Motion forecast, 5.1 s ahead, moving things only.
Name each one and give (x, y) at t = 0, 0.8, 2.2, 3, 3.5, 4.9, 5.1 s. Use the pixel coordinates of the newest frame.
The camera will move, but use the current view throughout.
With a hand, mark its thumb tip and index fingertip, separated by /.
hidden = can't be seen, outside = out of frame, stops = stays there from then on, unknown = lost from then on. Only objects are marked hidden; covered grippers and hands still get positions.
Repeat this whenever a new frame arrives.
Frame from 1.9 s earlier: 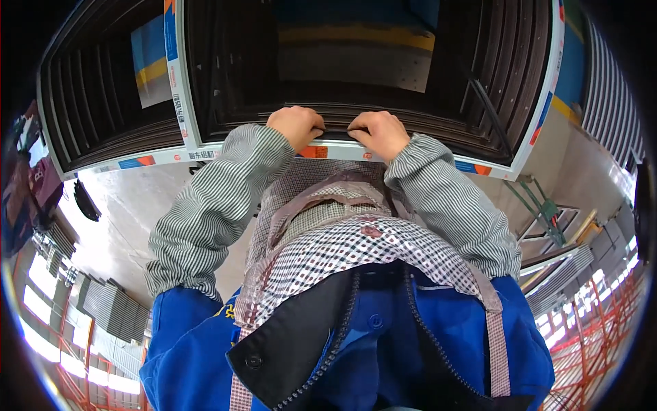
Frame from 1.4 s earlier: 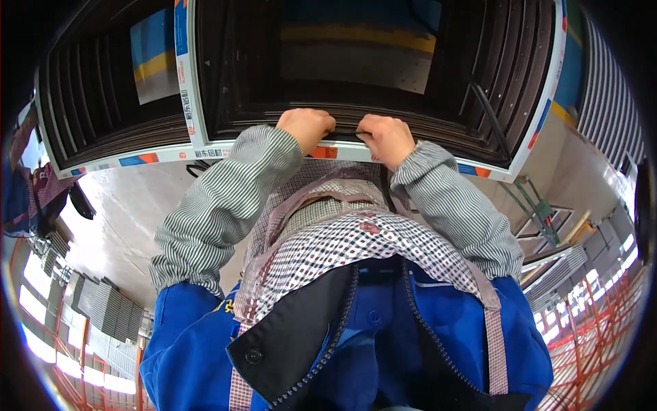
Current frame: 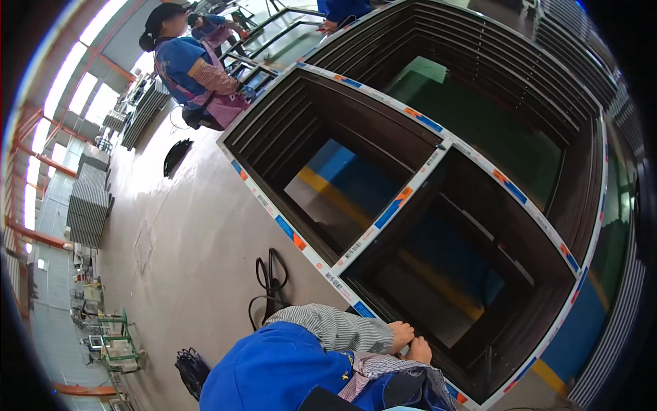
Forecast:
black rubber sealing strip: (482, 293) (480, 299) (476, 287) (476, 287) (506, 295) (524, 310) (526, 310)
left hand: (397, 345)/(403, 339) (386, 343)/(395, 333) (514, 358)/(510, 340) (506, 326)/(492, 318) (509, 299)/(489, 301) (556, 293)/(555, 291) (558, 290)/(556, 287)
right hand: (402, 354)/(410, 344) (395, 352)/(405, 339) (537, 378)/(534, 380) (596, 291)/(593, 290) (592, 248)/(587, 246) (519, 249)/(520, 249) (518, 249)/(514, 237)

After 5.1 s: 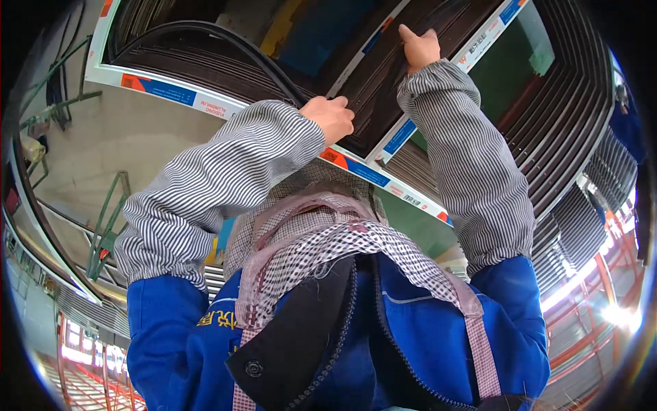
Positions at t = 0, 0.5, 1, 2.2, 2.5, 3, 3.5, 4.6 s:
black rubber sealing strip: (285, 86) (299, 92) (310, 88) (311, 99) (308, 100) (319, 106) (335, 113) (319, 110)
left hand: (333, 134)/(337, 131) (348, 143)/(346, 136) (354, 130)/(352, 128) (360, 139)/(357, 134) (358, 139)/(356, 133) (371, 148)/(364, 137) (381, 154)/(376, 147) (381, 145)/(368, 135)
right hand: (403, 25)/(417, 24) (385, 119)/(379, 114) (388, 106)/(381, 97) (401, 140)/(377, 117) (399, 135)/(381, 125) (398, 134)/(386, 130) (397, 132)/(384, 125) (384, 128)/(378, 121)

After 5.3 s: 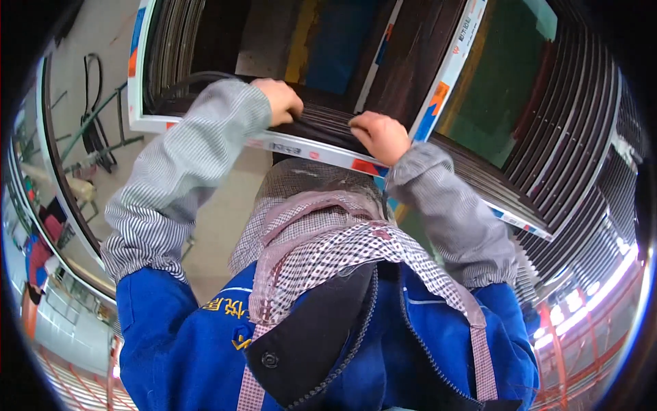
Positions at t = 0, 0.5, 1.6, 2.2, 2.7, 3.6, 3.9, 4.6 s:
black rubber sealing strip: (323, 127) (312, 138) (305, 136) (289, 131) (244, 111) (285, 129) (214, 92) (186, 112)
left hand: (288, 118)/(291, 115) (292, 131)/(292, 126) (289, 131)/(291, 127) (283, 129)/(286, 126) (288, 160)/(289, 131) (254, 122)/(259, 118) (254, 128)/(264, 114) (171, 115)/(178, 105)
right hand: (355, 132)/(354, 126) (331, 141)/(334, 137) (322, 138)/(321, 134) (293, 148)/(299, 137) (299, 158)/(300, 137) (321, 134)/(317, 128) (223, 86)/(224, 69) (196, 117)/(197, 112)

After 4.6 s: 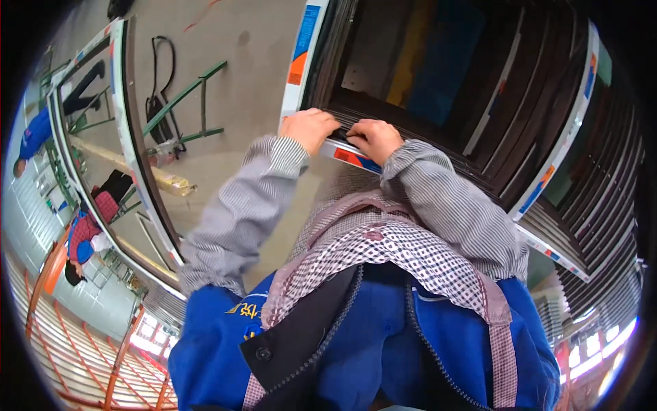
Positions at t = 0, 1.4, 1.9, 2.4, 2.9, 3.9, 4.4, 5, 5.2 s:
black rubber sealing strip: (341, 135) (371, 152) (370, 150) (373, 151) (373, 152) (399, 165) (402, 160) stops
left hand: (325, 134)/(332, 125) (341, 146)/(349, 139) (335, 142)/(351, 136) (357, 144)/(358, 137) (362, 156)/(360, 143) (328, 155)/(337, 137) (338, 149)/(339, 142) (325, 147)/(330, 136) (331, 150)/(334, 132)
right hand: (351, 142)/(350, 137) (388, 154)/(389, 152) (389, 154)/(389, 151) (389, 154)/(388, 151) (379, 167)/(385, 152) (356, 166)/(351, 147) (356, 163)/(347, 142) (344, 157)/(341, 143) (344, 160)/(344, 141)

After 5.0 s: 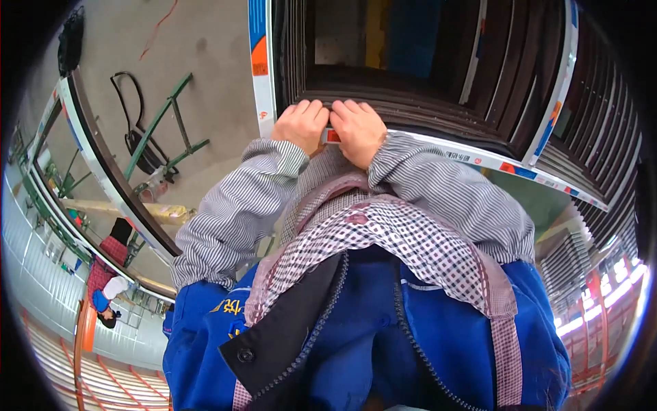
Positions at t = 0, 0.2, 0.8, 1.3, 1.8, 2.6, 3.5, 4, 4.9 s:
black rubber sealing strip: (400, 126) (404, 126) (329, 117) (391, 122) (414, 130) (414, 128) (415, 132) (420, 128) (474, 143)
left hand: (319, 132)/(321, 118) (326, 133)/(324, 113) (312, 111)/(315, 108) (314, 138)/(317, 114) (324, 130)/(321, 118) (414, 149)/(409, 123) (402, 147)/(416, 130) (403, 147)/(416, 131) (471, 143)/(467, 136)
right hand: (341, 137)/(335, 123) (343, 141)/(337, 120) (336, 114)/(335, 112) (329, 140)/(330, 121) (350, 144)/(352, 120) (431, 149)/(430, 126) (430, 153)/(427, 134) (436, 154)/(435, 134) (488, 146)/(486, 141)

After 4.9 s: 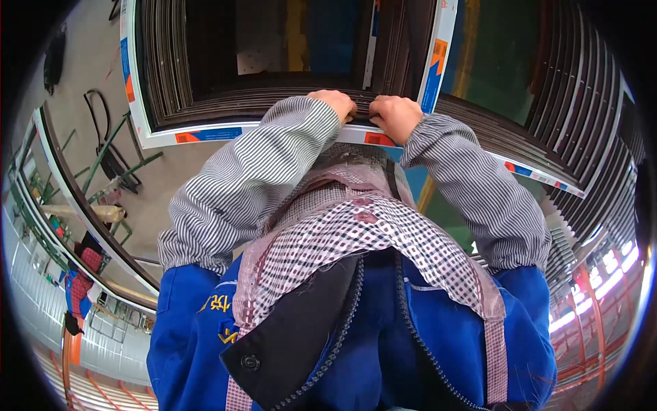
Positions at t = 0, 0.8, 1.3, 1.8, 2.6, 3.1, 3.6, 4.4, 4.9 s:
black rubber sealing strip: (361, 120) (292, 118) (304, 118) (277, 113) (271, 115) (307, 121) (300, 110) outside outside
left hand: (347, 119)/(348, 113) (340, 142)/(350, 118) (363, 142)/(372, 121) (335, 138)/(339, 114) (255, 130)/(254, 110) (240, 139)/(241, 122) (278, 139)/(271, 104) outside (408, 7)/(403, 10)
right hand: (372, 120)/(373, 114) (370, 139)/(366, 123) (394, 135)/(387, 123) (380, 142)/(379, 121) (293, 135)/(293, 117) (259, 136)/(253, 123) (385, 153)/(401, 134) (509, 122)/(509, 113) outside

